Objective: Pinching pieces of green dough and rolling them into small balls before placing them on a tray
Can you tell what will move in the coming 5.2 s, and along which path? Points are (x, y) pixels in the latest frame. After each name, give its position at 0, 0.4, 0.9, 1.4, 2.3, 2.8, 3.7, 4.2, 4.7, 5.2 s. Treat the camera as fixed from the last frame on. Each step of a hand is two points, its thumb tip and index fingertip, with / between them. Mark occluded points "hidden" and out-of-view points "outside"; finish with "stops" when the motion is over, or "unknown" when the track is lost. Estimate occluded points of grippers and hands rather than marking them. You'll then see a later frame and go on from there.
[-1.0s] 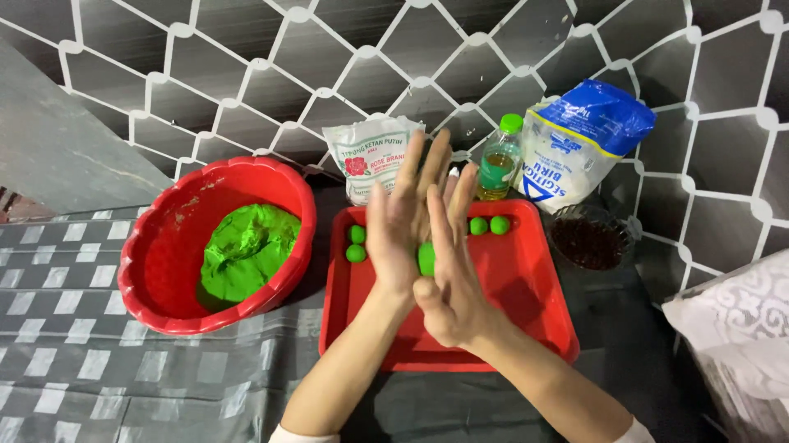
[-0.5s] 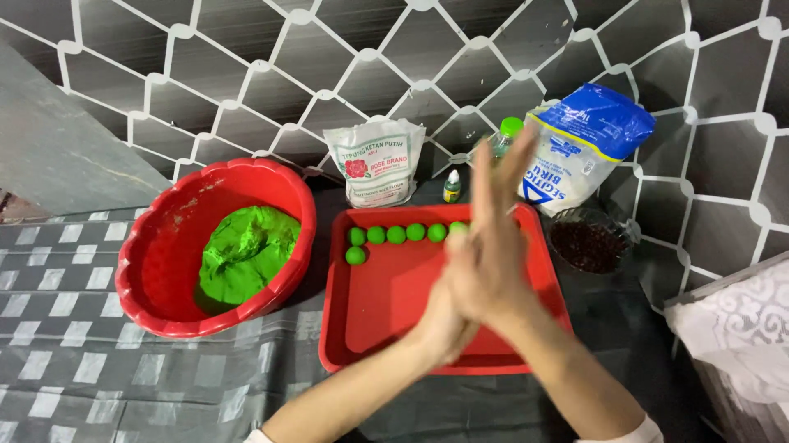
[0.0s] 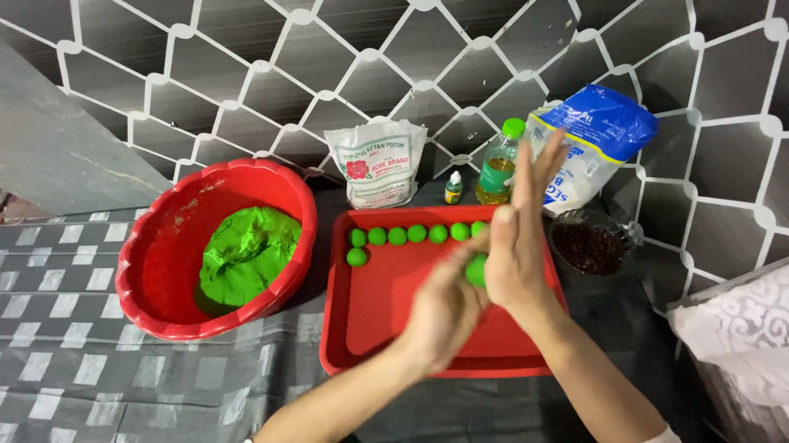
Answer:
small green dough ball: (477, 271) (452, 221) (438, 235) (449, 245) (470, 264) (464, 266) (443, 222) (439, 243) (458, 262) (449, 267)
left hand: (462, 246)/(499, 236) (430, 197)/(479, 177) (388, 174)/(465, 144) (422, 218)/(460, 209) (422, 231)/(496, 202) (442, 225)/(474, 204) (419, 152)/(457, 114) (430, 213)/(452, 200) (451, 235)/(480, 222) (426, 226)/(453, 212)
right hand: (496, 220)/(519, 152) (455, 196)/(484, 100) (460, 244)/(487, 150) (440, 268)/(460, 170) (482, 234)/(517, 140) (477, 235)/(490, 156) (513, 169)/(537, 75) (474, 208)/(501, 113) (475, 214)/(497, 124) (465, 244)/(481, 164)

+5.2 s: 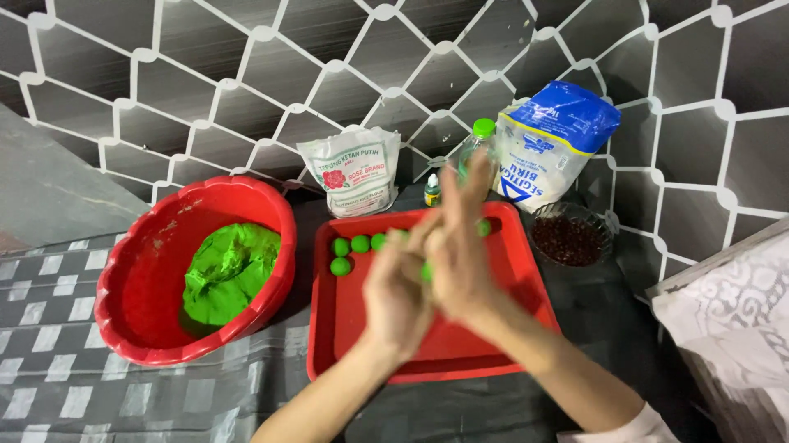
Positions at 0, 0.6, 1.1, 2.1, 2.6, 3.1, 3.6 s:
small green dough ball: (427, 272) (408, 255) (428, 235) (410, 254) (421, 254) (435, 255) hidden
left hand: (402, 232)/(429, 216) (396, 205)/(414, 173) (435, 206)/(455, 156) (446, 240)/(465, 220) (439, 230)/(467, 191) (401, 248)/(432, 187) (377, 209)/(415, 173)
right hand: (436, 249)/(446, 169) (405, 277)/(408, 182) (449, 195)/(462, 104) (425, 250)/(430, 182) (447, 226)/(470, 151) (448, 228)/(466, 148) (407, 284)/(422, 191)

